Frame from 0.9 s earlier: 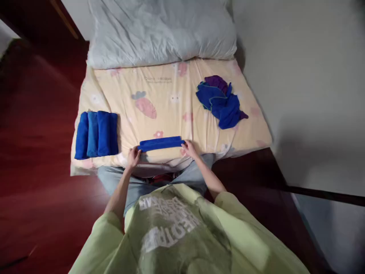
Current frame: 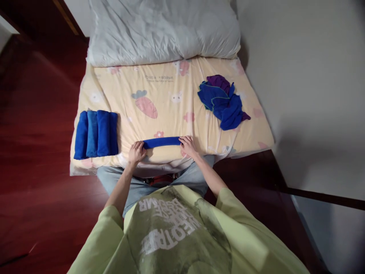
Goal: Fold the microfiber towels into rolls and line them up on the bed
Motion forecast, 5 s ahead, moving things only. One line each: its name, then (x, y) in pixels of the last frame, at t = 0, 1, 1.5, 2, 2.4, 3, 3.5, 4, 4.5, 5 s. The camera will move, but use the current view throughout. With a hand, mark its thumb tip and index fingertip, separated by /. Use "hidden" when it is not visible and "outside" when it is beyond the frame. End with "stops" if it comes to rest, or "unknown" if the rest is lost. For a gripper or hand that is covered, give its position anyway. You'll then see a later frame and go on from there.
blue microfiber towel: (161, 142) (126, 138) (122, 136) (119, 128) stops
blue microfiber towel: (230, 112) (230, 112) (230, 112) (230, 112) (230, 112) (231, 108) (214, 138) (201, 152) (169, 169) (152, 171)
left hand: (143, 148)/(146, 144) (124, 117)/(125, 120) (121, 118)/(122, 121) (133, 132)/(135, 126) (128, 139)/(127, 125) unknown
right hand: (181, 143)/(177, 140) (126, 158)/(127, 160) (118, 156)/(120, 158) (117, 162)/(118, 157) (191, 144)/(189, 143) (224, 121)/(223, 121) (210, 159)/(207, 157) (174, 174)/(174, 174) (165, 169)/(158, 168) (169, 172)/(165, 171)

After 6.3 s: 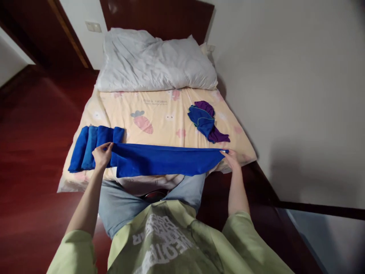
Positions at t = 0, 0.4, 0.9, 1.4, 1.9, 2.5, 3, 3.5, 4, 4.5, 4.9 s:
blue microfiber towel: (167, 160) (165, 155) (174, 147) (174, 145) (176, 154) (168, 154) (170, 149) (171, 149) (171, 148) stops
left hand: (113, 143)/(111, 144) (125, 137)/(124, 139) (136, 132)/(134, 136) (127, 137)/(126, 139) (108, 133)/(109, 134) (132, 131)/(130, 132) (134, 127)/(133, 127) (150, 133)/(141, 129) (151, 140)/(144, 134) (133, 154)/(130, 152) (135, 150)/(130, 153)
right hand: (219, 149)/(221, 150) (207, 134)/(206, 138) (208, 125)/(207, 126) (224, 139)/(222, 142) (235, 138)/(235, 138) (204, 130)/(205, 133) (209, 129)/(209, 130) (195, 133)/(201, 132) (196, 138)/(200, 135) (212, 155)/(213, 155) (213, 155)/(214, 156)

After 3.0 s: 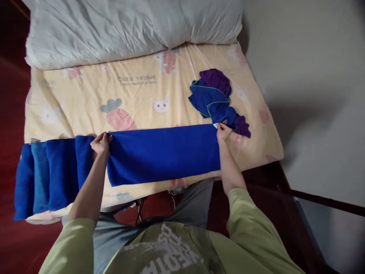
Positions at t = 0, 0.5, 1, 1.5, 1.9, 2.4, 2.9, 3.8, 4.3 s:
left hand: (106, 133)/(105, 132) (131, 140)/(118, 133) (134, 152)/(123, 143) (109, 179)/(107, 174) (111, 176)/(105, 179) (103, 188)/(107, 180) (126, 182)/(114, 172) (123, 197)/(111, 187) (123, 198)/(111, 188)
right hand: (219, 122)/(218, 123) (199, 131)/(207, 126) (199, 139)/(205, 132) (222, 165)/(223, 161) (224, 163)/(225, 165) (227, 166)/(227, 164) (206, 164)/(212, 155) (187, 169)/(192, 156) (163, 179)/(167, 166)

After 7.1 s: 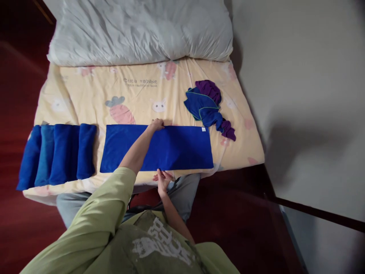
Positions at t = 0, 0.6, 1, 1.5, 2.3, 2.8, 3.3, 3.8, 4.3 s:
blue microfiber towel: (158, 148) (158, 147) (156, 146) (134, 114) (121, 115) (129, 115) (128, 124) (120, 169) (129, 116)
left hand: (164, 128)/(164, 126) (163, 124)/(163, 122) (154, 110)/(150, 108) outside outside outside outside outside (44, 79)/(43, 72)
right hand: (158, 168)/(157, 174) (158, 171)/(156, 177) (170, 171)/(168, 178) (221, 100)/(217, 109) (234, 77)/(220, 89) (232, 88)/(238, 96) (222, 110)/(237, 102) (213, 179)/(224, 150) (175, 90)/(188, 84)

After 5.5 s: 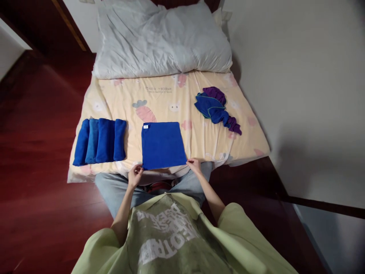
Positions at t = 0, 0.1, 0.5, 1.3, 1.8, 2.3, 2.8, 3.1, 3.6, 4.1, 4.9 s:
left hand: (143, 168)/(142, 165) (143, 170)/(142, 167) (139, 154)/(139, 153) (143, 129)/(142, 128) (146, 166)/(144, 165) (145, 170)/(144, 169) (143, 176)/(143, 176) (145, 176)/(145, 175) (143, 176)/(143, 177) (142, 135)/(143, 135) (141, 130)/(141, 131)
right hand: (187, 162)/(187, 162) (187, 163)/(187, 164) (185, 165)/(187, 167) (185, 165)/(186, 167) (186, 165)/(186, 165) (186, 165)/(187, 164) (188, 166)/(189, 168) (187, 168)/(188, 168) (187, 169)/(188, 169) (181, 134)/(180, 134) (176, 128)/(176, 129)

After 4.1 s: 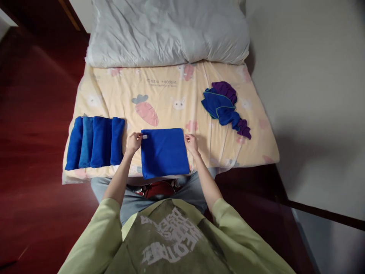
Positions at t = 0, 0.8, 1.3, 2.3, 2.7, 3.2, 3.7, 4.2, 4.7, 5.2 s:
blue microfiber towel: (164, 152) (164, 153) (164, 153) (162, 135) (162, 134) (162, 134) (162, 134) (162, 145) stops
left hand: (142, 137)/(143, 136) (141, 129)/(141, 131) (145, 130)/(144, 130) (163, 121)/(159, 113) (162, 122)/(157, 114) (150, 152)/(149, 143) (141, 159)/(145, 154) (138, 172)/(144, 168) (139, 169)/(141, 166) (138, 161)/(139, 160)
right hand: (185, 137)/(184, 136) (179, 128)/(180, 129) (180, 126)/(180, 126) (164, 120)/(167, 114) (165, 121)/(170, 113) (176, 147)/(174, 140) (184, 156)/(179, 151) (187, 166)/(181, 164) (188, 166)/(184, 163) (187, 158)/(185, 157)

